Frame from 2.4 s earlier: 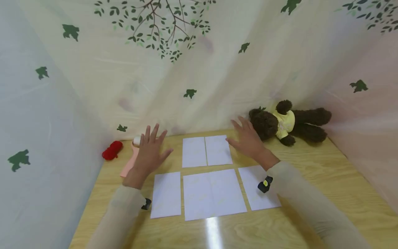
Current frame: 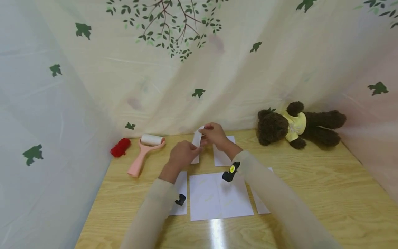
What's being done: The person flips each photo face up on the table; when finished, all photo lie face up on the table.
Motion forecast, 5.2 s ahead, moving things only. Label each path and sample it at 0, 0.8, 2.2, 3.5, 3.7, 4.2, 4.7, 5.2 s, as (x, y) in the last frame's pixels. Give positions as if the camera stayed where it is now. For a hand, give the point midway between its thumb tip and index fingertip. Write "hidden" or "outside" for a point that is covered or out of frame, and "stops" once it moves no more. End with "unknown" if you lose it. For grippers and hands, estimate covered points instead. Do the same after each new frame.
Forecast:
family portrait photo: (197, 145) (193, 153) stops
sunset photo: (223, 152) (223, 152) (226, 151) (223, 145) (222, 141) (225, 148) stops
left hand: (200, 153) (183, 159) (217, 161) (227, 143) (222, 142) (214, 148) (198, 148) (174, 173)
right hand: (201, 130) (196, 150) (232, 139) (229, 126) (226, 133) (227, 148) (224, 150) (192, 175)

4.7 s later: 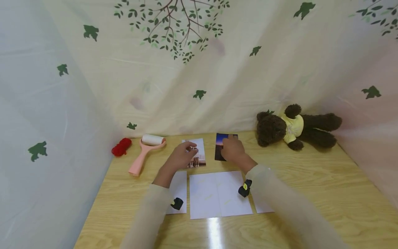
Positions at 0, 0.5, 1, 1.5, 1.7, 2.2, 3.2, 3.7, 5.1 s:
ramen bowl photo: (178, 191) (178, 191) (171, 190) (172, 190) (169, 191) (170, 191) (168, 195) (166, 196) (164, 193)
left hand: (198, 148) (175, 172) (163, 194) (164, 194) (167, 192) (176, 189) (156, 192) (160, 190) (194, 207)
right hand: (223, 150) (192, 174) (188, 181) (186, 178) (184, 178) (180, 167) (178, 175) (202, 169) (215, 181)

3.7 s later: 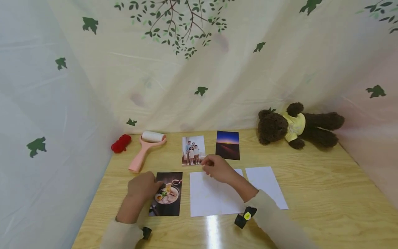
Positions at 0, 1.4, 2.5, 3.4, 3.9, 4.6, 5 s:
steak plate photo: (231, 196) (231, 196) (231, 196) (231, 196) (231, 196) (231, 196) (242, 188)
left hand: (160, 187) (194, 205) (203, 188) (189, 186) (186, 187) (213, 185) (229, 197)
right hand: (203, 167) (215, 179) (209, 165) (201, 172) (200, 177) (238, 166) (244, 173)

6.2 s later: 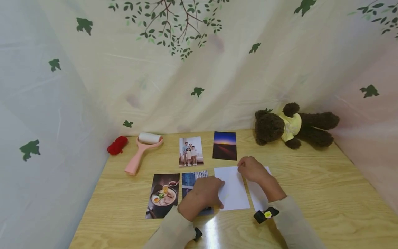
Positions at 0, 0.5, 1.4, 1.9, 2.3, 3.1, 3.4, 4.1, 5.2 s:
steak plate photo: (232, 188) (233, 187) (226, 187) (231, 189) (231, 193) (225, 184) stops
photo with white back: (259, 195) (259, 195) (259, 195) (259, 195) (259, 195) (263, 191) (262, 189) (264, 188) (263, 185)
left hand: (224, 196) (225, 196) (233, 181) (222, 181) (218, 185) (245, 194) (257, 199) (255, 200) (268, 171)
right hand: (239, 167) (237, 166) (228, 158) (225, 165) (225, 172) (266, 173) (265, 173) (263, 170) (264, 163)

